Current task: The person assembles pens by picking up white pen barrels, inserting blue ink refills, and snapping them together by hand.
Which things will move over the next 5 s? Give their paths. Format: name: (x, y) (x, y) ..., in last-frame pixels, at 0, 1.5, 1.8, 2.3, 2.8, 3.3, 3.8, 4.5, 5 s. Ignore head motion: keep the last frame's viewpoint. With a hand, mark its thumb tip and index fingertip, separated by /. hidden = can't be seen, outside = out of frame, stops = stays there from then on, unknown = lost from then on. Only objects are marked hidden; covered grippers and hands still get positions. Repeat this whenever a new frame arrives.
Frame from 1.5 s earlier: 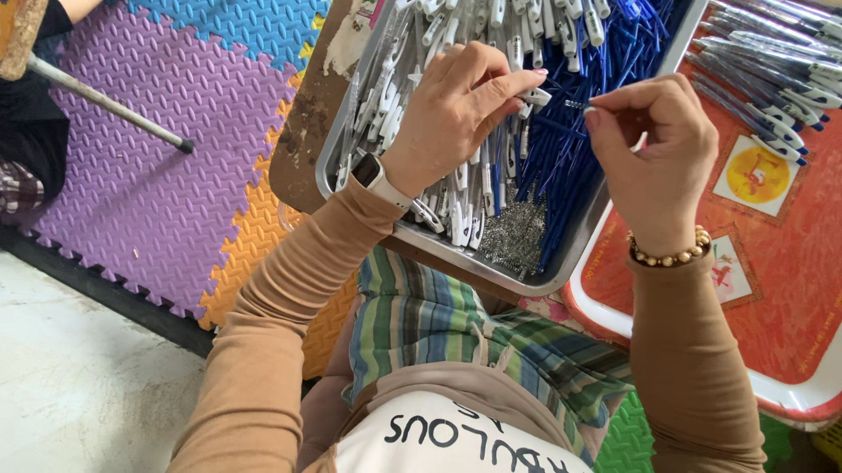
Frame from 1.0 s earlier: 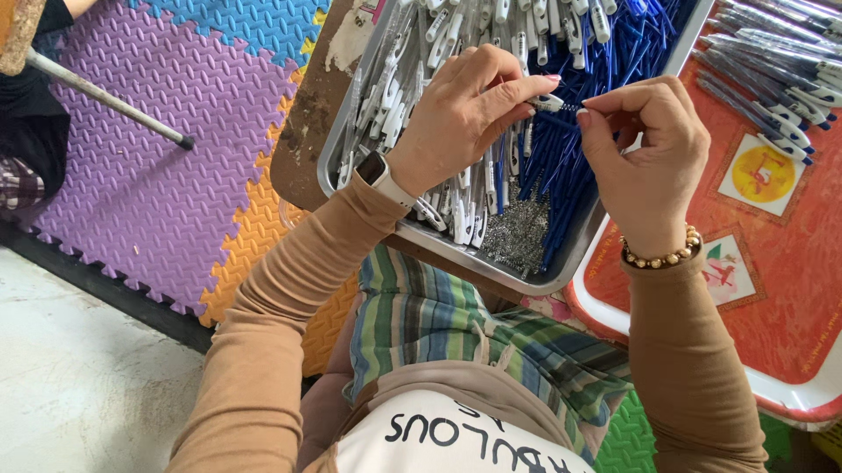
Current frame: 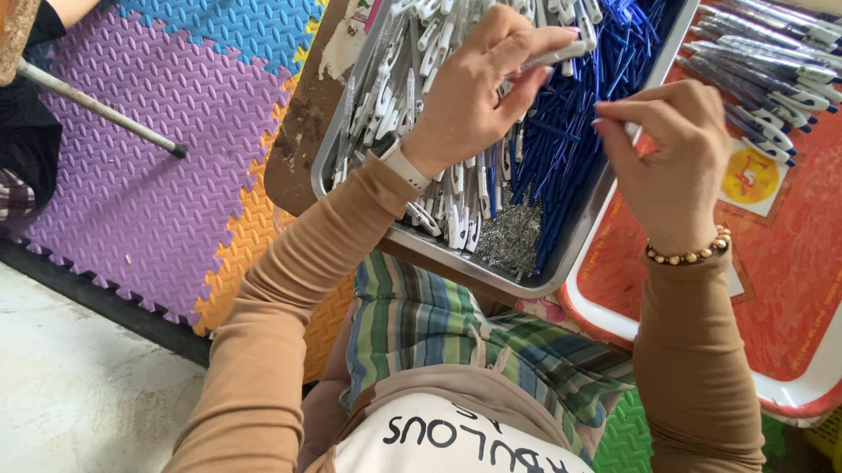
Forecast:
clear pen barrel with white clip: (553, 56) (556, 90) (558, 95) (560, 92) (551, 74) (547, 71) (551, 74) stops
blue ink refill: hidden (675, 90) (650, 91) hidden hidden hidden hidden hidden hidden
blue pen plunger: hidden hidden hidden hidden hidden hidden (569, 98) (573, 109) (610, 84)
left hand: (545, 69)/(568, 32) (540, 97)/(567, 68) (540, 105)/(570, 73) (547, 105)/(574, 70) (539, 87)/(561, 53) (535, 87)/(558, 52) (539, 90)/(560, 56) (543, 96)/(562, 59) (544, 99)/(563, 63)
right hand: (598, 110)/(603, 108) (738, 88)/(748, 91) (692, 84)/(722, 86) (602, 95)/(605, 76) (552, 104)/(556, 103) (544, 111)/(560, 114) (597, 102)/(583, 98) (566, 123)/(577, 107) (656, 85)/(644, 90)

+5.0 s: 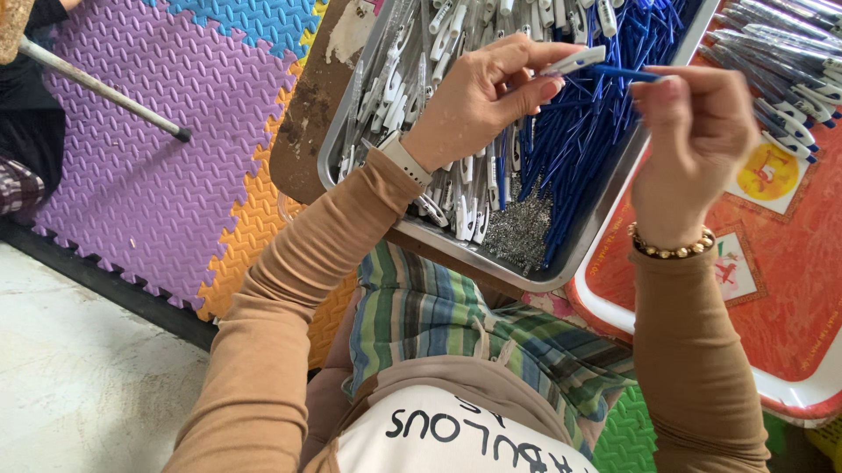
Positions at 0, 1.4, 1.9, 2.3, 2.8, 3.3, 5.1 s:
clear pen barrel with white clip: (563, 66) (567, 94) (572, 96) (569, 97) (569, 99) (568, 101) hidden
blue pen plunger: (626, 74) (616, 88) (619, 88) (619, 89) (619, 91) hidden hidden
left hand: (557, 88)/(578, 50) (557, 106)/(586, 76) (555, 108)/(586, 77) (556, 109)/(586, 77) (557, 113)/(588, 80) (559, 112)/(589, 83) (535, 58)/(553, 48)
right hand: (674, 75)/(661, 80) (635, 78)/(619, 79) (632, 81)/(616, 83) (632, 78)/(638, 91) (634, 80)/(639, 95) (626, 83)/(628, 98) unknown

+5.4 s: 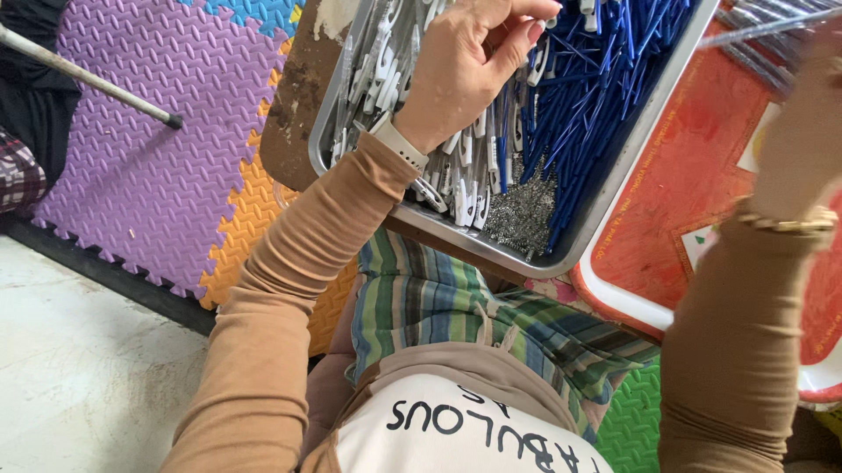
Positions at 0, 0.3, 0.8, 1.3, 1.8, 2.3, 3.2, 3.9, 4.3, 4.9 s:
clear pen barrel with white clip: hidden hidden hidden (570, 76) (572, 49) (577, 67) (558, 70) (556, 71) (555, 73) (548, 56)
small metal spring: hidden hidden hidden hidden hidden (565, 135) (573, 105) (573, 98) (555, 117) (570, 99)
left hand: (536, 26)/(553, 8) (531, 43)/(548, 37) (540, 67)/(541, 69) (574, 73)/(578, 57) (567, 48)/(588, 26) (572, 81)/(596, 44) (572, 89)/(587, 60) (574, 90)/(587, 59) (574, 92)/(589, 62) (564, 81)/(576, 41)

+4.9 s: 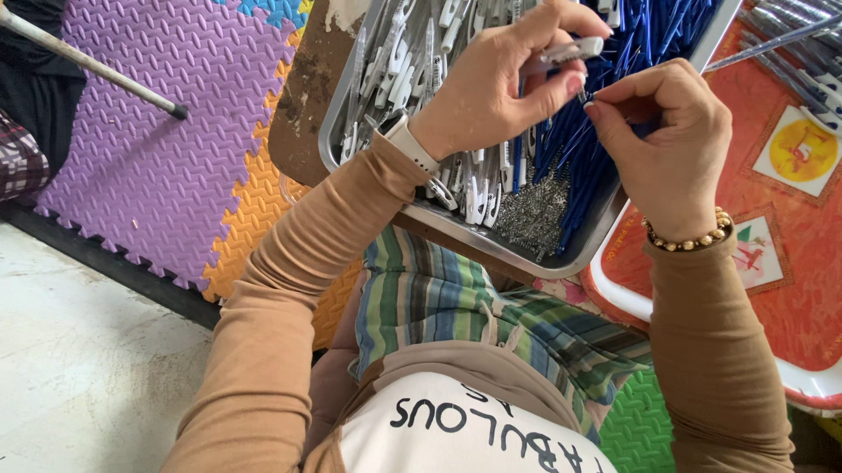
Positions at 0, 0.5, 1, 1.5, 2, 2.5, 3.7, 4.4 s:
clear pen barrel with white clip: (566, 53) (572, 72) (576, 82) (592, 60) (568, 2) (589, 39) (590, 57) (576, 10)
small metal spring: (584, 97) (591, 85) (609, 89) hidden hidden hidden hidden hidden
left hand: (581, 78)/(596, 38) (582, 94)/(609, 61) (577, 92)/(615, 64) (584, 78)/(619, 23) (557, 36)/(576, 8) (578, 61)/(610, 16) (576, 78)/(619, 34) (567, 40)/outside
right hand: (591, 99)/(606, 100) (608, 92)/(612, 97) (624, 97)/(628, 101) (617, 76)/(626, 46) (586, 100)/(580, 106) (670, 54)/(669, 63) (623, 88)/(661, 8) (531, 138)/(552, 140)

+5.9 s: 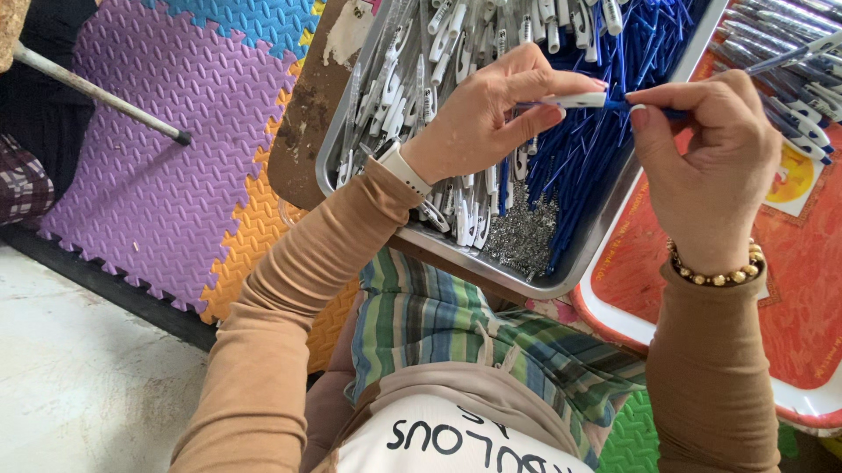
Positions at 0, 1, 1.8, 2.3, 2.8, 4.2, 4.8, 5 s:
clear pen barrel with white clip: (779, 60) (779, 60) (779, 60) (779, 60) (779, 60) (779, 60) (731, 117) (739, 97)
clear pen barrel with white clip: (568, 101) (572, 105) (572, 108) (574, 107) (581, 103) (758, 105) (719, 119) (730, 101)
blue pen plunger: (638, 106) (645, 93) (631, 100) (612, 101) hidden hidden hidden hidden
left hand: (556, 117)/(597, 87) (558, 121)/(593, 84) (562, 124)/(594, 87) (563, 123)/(594, 85) (563, 120)/(596, 79) (564, 115)/(582, 74) (559, 108)/(572, 82) (555, 100)/(568, 77)
right hand: (642, 103)/(639, 100) (657, 86)/(680, 80) (636, 88)/(654, 96) (630, 89)/(639, 95) (615, 95)/(619, 87) outside (735, 134)/(738, 106) (752, 126)/(761, 105)

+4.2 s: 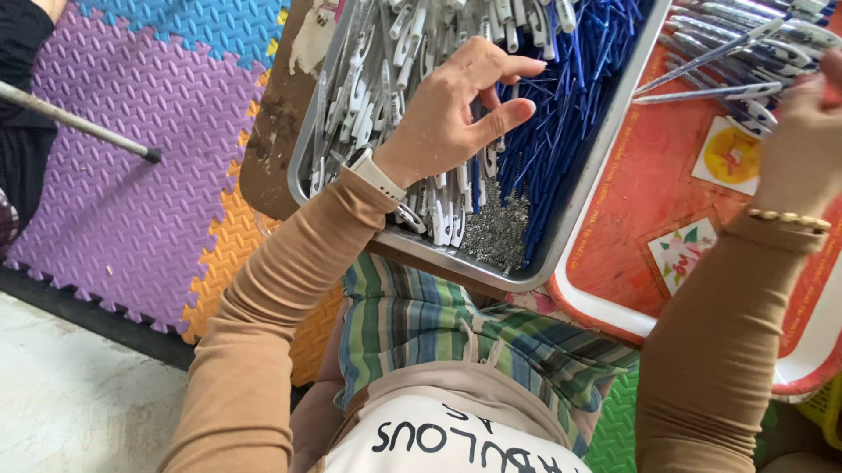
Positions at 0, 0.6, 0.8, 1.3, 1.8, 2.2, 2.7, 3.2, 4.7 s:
clear pen barrel with white clip: (717, 54) (681, 105) (688, 86) hidden hidden hidden hidden hidden hidden
clear pen barrel with white clip: (710, 93) (676, 108) (685, 90) hidden hidden hidden hidden hidden hidden
clear pen barrel with white clip: hidden hidden hidden hidden hidden (499, 88) (527, 125) (500, 54) (529, 119)
left hand: (526, 110)/(541, 71) (521, 104)/(533, 79) (517, 97)/(528, 74) (508, 78)/(520, 68) (514, 92)/(513, 90) (504, 80)/(507, 80) (527, 126)/(526, 119) (488, 72)/(494, 51) (526, 126)/(537, 112)
right hand: (808, 80)/(806, 51) (692, 122)/(692, 94) (707, 113)/(713, 92) (639, 69)/(648, 64) (518, 144)/(522, 139) (457, 200)/(488, 170) (554, 130)/(558, 131) (499, 213)/(511, 187) (588, 114)/(604, 98)

